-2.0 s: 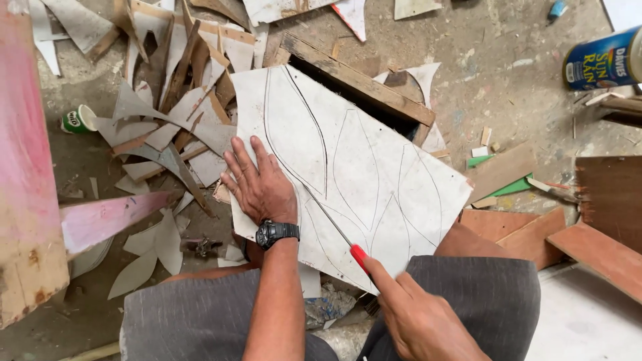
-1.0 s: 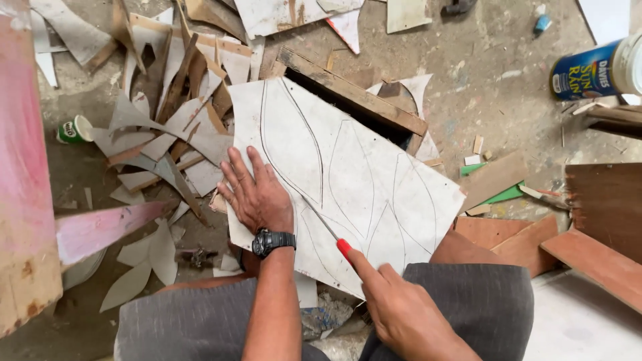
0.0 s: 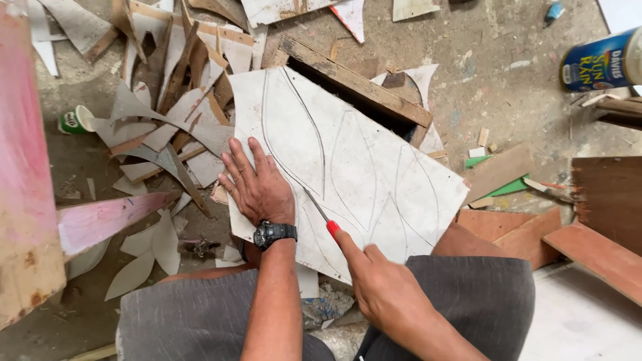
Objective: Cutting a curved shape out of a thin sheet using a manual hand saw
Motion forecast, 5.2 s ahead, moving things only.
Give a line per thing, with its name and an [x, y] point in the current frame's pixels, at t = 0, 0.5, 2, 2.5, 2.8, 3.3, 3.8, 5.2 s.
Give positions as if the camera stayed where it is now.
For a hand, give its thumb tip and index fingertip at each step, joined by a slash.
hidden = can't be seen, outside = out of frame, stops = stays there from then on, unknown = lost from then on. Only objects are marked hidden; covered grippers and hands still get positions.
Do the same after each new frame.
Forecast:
small hand saw with red handle: [330, 224] [330, 217] [329, 221] [340, 230] [318, 202] [350, 243] [321, 204] [355, 242]
right hand: [359, 274]/[335, 226] [356, 259]/[333, 217] [356, 268]/[332, 222] [365, 272]/[346, 230] [345, 242]/[321, 202] [374, 291]/[356, 241] [349, 243]/[323, 204] [382, 290]/[361, 241]

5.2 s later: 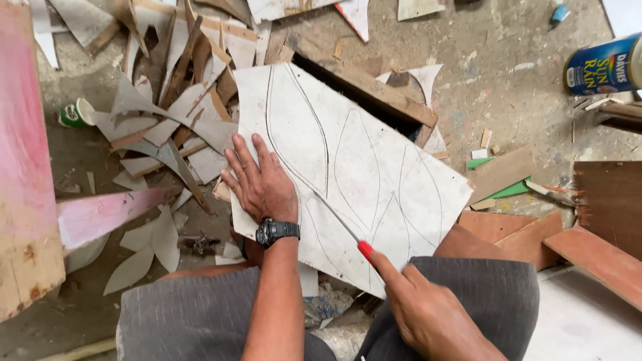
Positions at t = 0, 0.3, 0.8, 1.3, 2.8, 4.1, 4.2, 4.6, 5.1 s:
small hand saw with red handle: [361, 244] [329, 207] [328, 210] [339, 224] [368, 257] [334, 214] [327, 206] [344, 231] [336, 212]
right hand: [388, 293]/[367, 243] [355, 245]/[332, 206] [354, 251]/[333, 209] [366, 270]/[344, 225] [402, 310]/[375, 258] [365, 257]/[338, 215] [355, 245]/[330, 206] [373, 280]/[348, 233] [371, 255]/[341, 213]

